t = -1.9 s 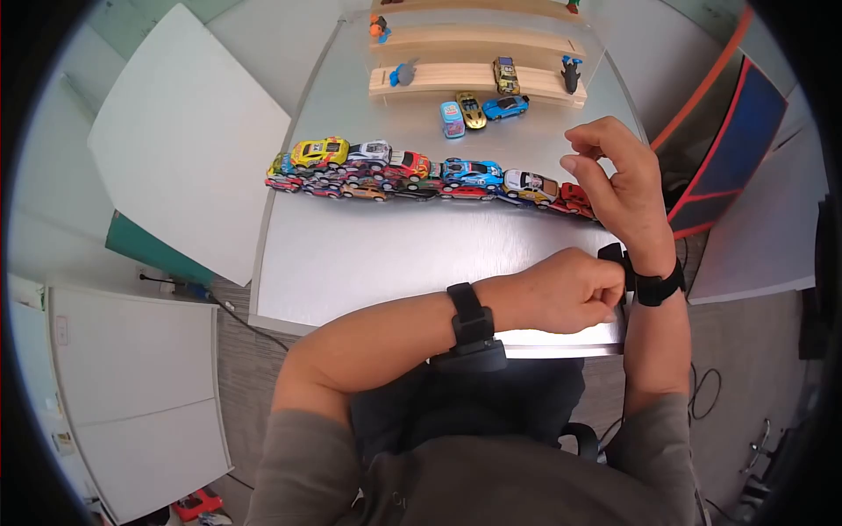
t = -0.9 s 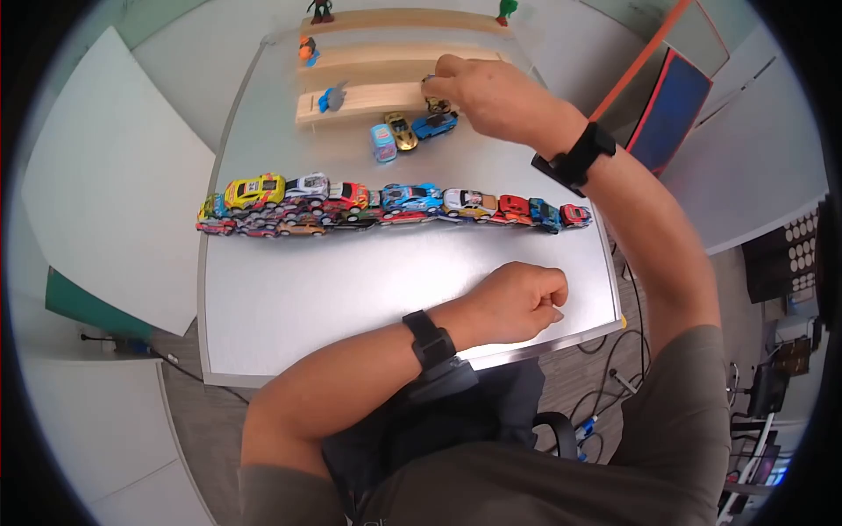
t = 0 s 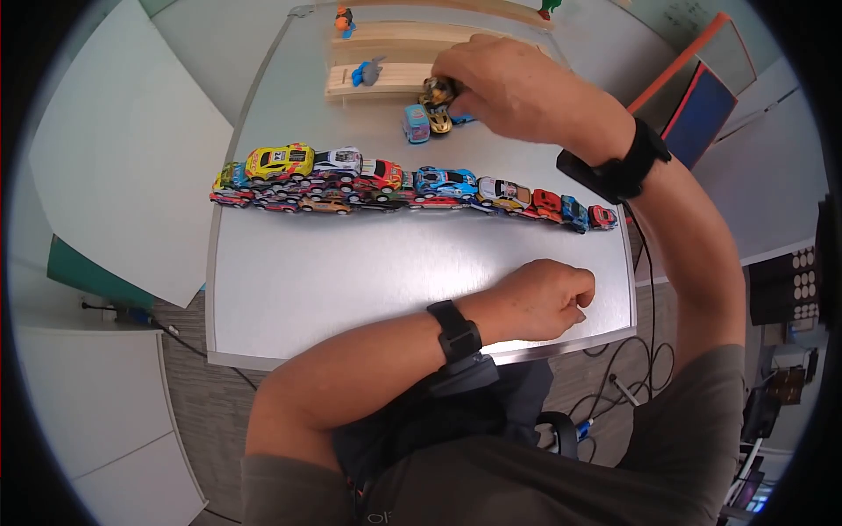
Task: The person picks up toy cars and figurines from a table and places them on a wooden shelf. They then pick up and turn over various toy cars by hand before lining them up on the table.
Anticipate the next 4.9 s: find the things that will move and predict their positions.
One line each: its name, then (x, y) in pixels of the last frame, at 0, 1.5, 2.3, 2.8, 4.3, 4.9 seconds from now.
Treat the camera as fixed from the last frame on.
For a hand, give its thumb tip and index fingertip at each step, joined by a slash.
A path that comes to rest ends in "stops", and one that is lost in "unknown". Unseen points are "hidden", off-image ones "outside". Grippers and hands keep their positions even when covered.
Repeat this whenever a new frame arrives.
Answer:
tan and gold toy truck: (438, 92) (401, 167) (417, 169) stops
red and white toy race car: (603, 217) hidden (607, 220) (617, 202) (360, 152) (370, 154)
right hand: (455, 89)/(454, 73) (422, 173)/(433, 147) (619, 238)/(609, 212) (623, 220)/(620, 199) (402, 156)/(401, 143) (474, 107)/(466, 95)

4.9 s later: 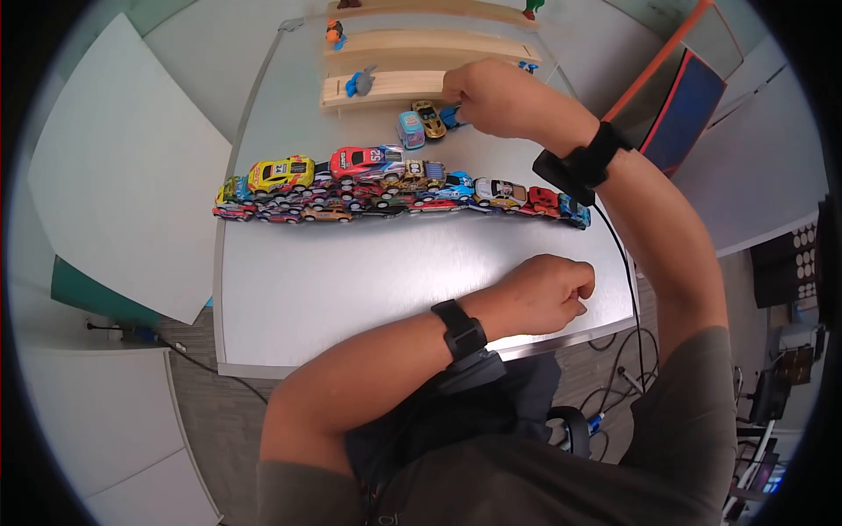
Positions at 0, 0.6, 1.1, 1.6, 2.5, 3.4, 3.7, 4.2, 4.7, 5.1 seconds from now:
blue toy sports car: (451, 117) (464, 121) (481, 135) (418, 93) (323, 155) (334, 159) stops
gold toy sports car: (429, 120) (429, 120) (429, 120) (429, 120) (429, 120) (429, 120) (428, 121) (450, 130) (480, 128) (487, 177)
right hand: (466, 110)/(458, 99) (485, 127)/(466, 114) (503, 131)/(497, 124) (436, 112)/(438, 92) (354, 147)/(355, 134) (436, 94)/(430, 90) (442, 118)/(403, 104) (465, 126)/(456, 121) (493, 137)/(490, 121) (503, 182)/(502, 162)

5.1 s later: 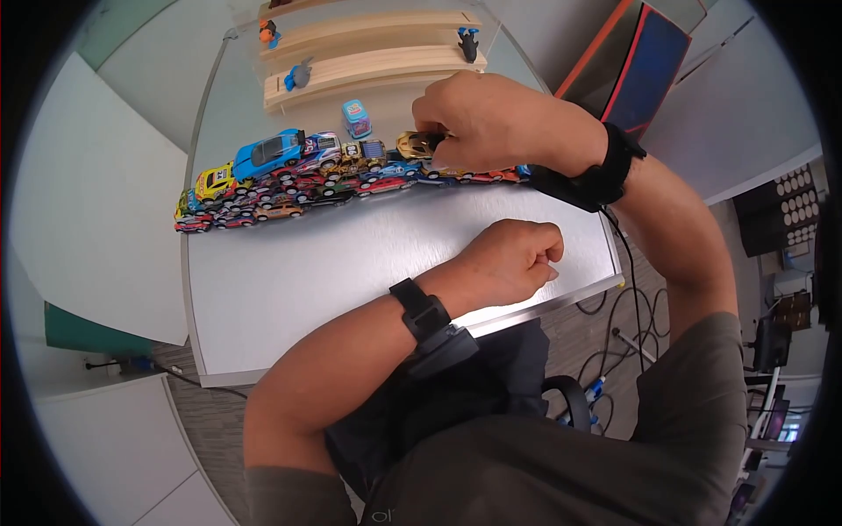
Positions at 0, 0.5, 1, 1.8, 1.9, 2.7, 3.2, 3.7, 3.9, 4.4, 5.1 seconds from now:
gold toy sports car: (421, 145) (411, 152) (441, 150) (441, 150) (441, 150) (441, 150) (441, 150) (441, 150) (441, 150) (441, 150) hidden
blue patterned toy race car: hidden hidden hidden (530, 168) (535, 163) (391, 138) (458, 235) stops
orange toy sports car: (499, 165) (499, 165) (499, 165) (499, 165) (499, 165) (499, 165) (499, 165) (499, 165) (500, 164) (489, 130) (419, 136)
right hand: (447, 150)/(444, 130) (440, 153)/(434, 136) (453, 149)/(451, 123) (547, 187)/(538, 160) (545, 184)/(540, 159) (425, 141)/(415, 127) (418, 153)/(418, 120) (519, 177)/(509, 146) (520, 182)/(511, 156) (509, 149)/(506, 127) (442, 152)/(444, 131)

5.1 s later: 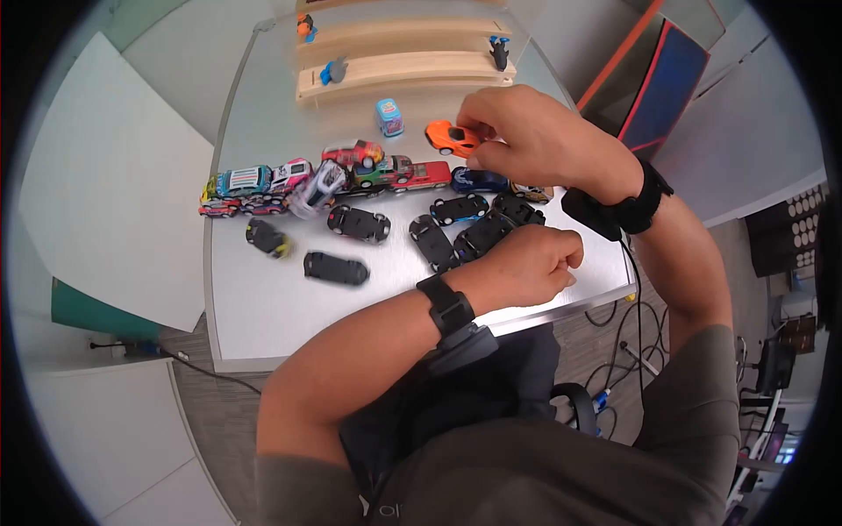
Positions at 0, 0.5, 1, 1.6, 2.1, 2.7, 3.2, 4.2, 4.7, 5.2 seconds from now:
orange toy sports car: (453, 138) (459, 158) (451, 126) stops
right hand: (475, 154)/(478, 134) (479, 170)/(474, 147) (494, 133)/(495, 117) (514, 140)/(520, 148) (510, 149)/(515, 149) (510, 152)/(515, 155) (508, 155)/(514, 155) stops

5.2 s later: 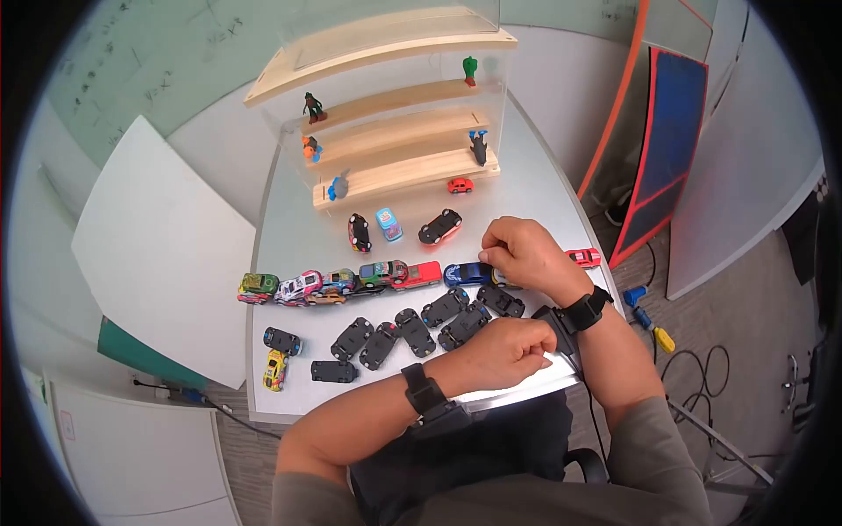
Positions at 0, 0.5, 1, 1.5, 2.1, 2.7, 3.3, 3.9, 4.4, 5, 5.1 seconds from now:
yellow toy race car: (275, 370) (275, 370) (275, 370) (275, 370) (275, 370) (275, 370) (275, 370) (275, 370) (290, 375) (300, 384) (304, 385)
red toy pickup truck: (418, 276) (418, 276) (418, 276) (418, 276) (418, 276) (418, 276) (418, 276) (418, 276) (434, 269) stops
green patterned toy car: (259, 284) (259, 284) (259, 284) (259, 284) (259, 284) (259, 284) (259, 284) (291, 269) (297, 257) stops
white and pink toy car: (300, 285) (300, 285) (300, 285) (300, 285) (300, 285) (300, 285) (300, 285) (301, 281) (323, 281) (333, 299) (342, 299)
small tan toy car: (325, 299) (325, 299) (325, 299) (325, 299) (325, 299) (325, 299) (325, 299) (325, 299) (344, 296) (362, 286) (356, 287)
black toy car: hidden hidden hidden (369, 287) (369, 287) (369, 287) (369, 287) (369, 287) (387, 281) stops
red, white and yellow toy car: (254, 297) (254, 297) (254, 297) (254, 297) (254, 297) (254, 297) (254, 297) (270, 299) (284, 301) (303, 311) (308, 311)
teal toy car with black underside: (282, 342) (282, 342) (282, 342) (282, 342) (282, 342) (282, 342) (282, 342) (282, 342) (292, 344) (311, 346) hidden
left hand: (544, 363)/(545, 349) (544, 363)/(545, 349) (544, 360)/(542, 350) (545, 362)/(541, 351) (544, 360)/(541, 351) (547, 363)/(543, 353) (229, 265)/(223, 250) (273, 279)/(271, 269) (299, 307)/(289, 285) (320, 322)/(307, 286) (326, 325)/(313, 288)
right hand: (486, 254)/(492, 248) (485, 254)/(492, 250) (484, 254)/(489, 250) (484, 254)/(490, 250) (484, 254)/(489, 250) (482, 254)/(487, 250) (477, 259)/(484, 255) (463, 278)/(461, 252) (466, 279)/(465, 252) (473, 277)/(471, 248) (473, 276)/(471, 247)

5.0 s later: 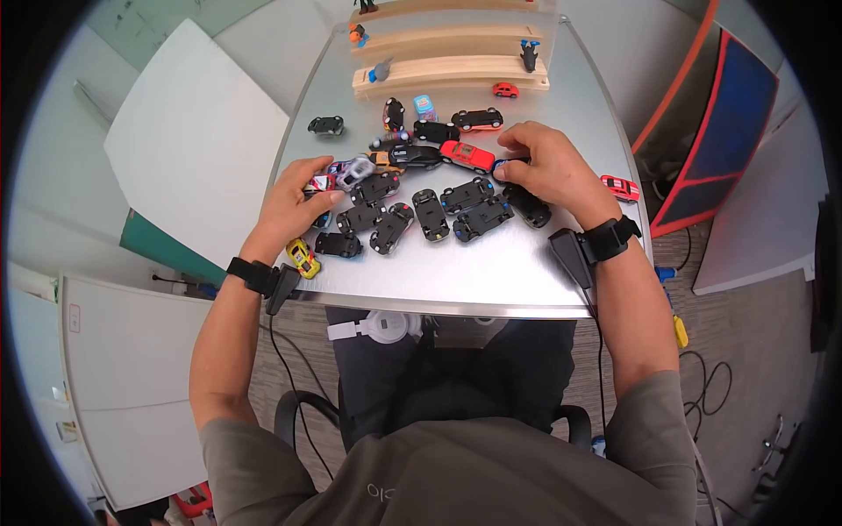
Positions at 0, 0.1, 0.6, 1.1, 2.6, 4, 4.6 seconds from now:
blue patterned toy race car: (483, 218) (483, 218) (483, 218) (483, 218) (508, 213) (522, 220) (522, 220)
yellow toy race car: (303, 258) (306, 259) (314, 255) (313, 246) (375, 241) (405, 199) (405, 199)
red toy pickup truck: (467, 156) (467, 156) (468, 157) (469, 156) (472, 157) (500, 132) (501, 133)
white and pink toy car: (353, 172) (362, 173) (371, 172) (381, 165) (403, 159) (420, 123) hidden
red, white and yellow toy car: (321, 184) (326, 184) (341, 181) (341, 178) (334, 169) hidden hidden
toy car with black underside: (338, 245) (338, 245) (339, 243) (344, 240) (388, 224) (429, 178) (429, 178)
toy car with black underside: (360, 216) (360, 216) (370, 218) (378, 215) (411, 198) (445, 150) (445, 150)
red-trimmed toy car with black underside: (391, 227) (391, 227) (391, 227) (391, 227) (427, 232) (466, 177) (466, 177)
toy car with black underside: (430, 214) (430, 214) (430, 214) (430, 214) (458, 202) hidden hidden
light blue toy race car: (467, 196) (467, 196) (467, 196) (467, 196) (489, 189) hidden hidden
left hand: (336, 196)/(330, 160) (341, 198)/(336, 161) (358, 192)/(350, 152) (337, 186)/(325, 145) (403, 257)/(388, 171) (408, 173)/(381, 111) (425, 124)/(426, 112)
right hand: (502, 171)/(505, 144) (502, 171)/(506, 144) (500, 170)/(507, 145) (502, 168)/(509, 142) (501, 165)/(509, 143) (517, 140)/(531, 125) (519, 144)/(530, 131)

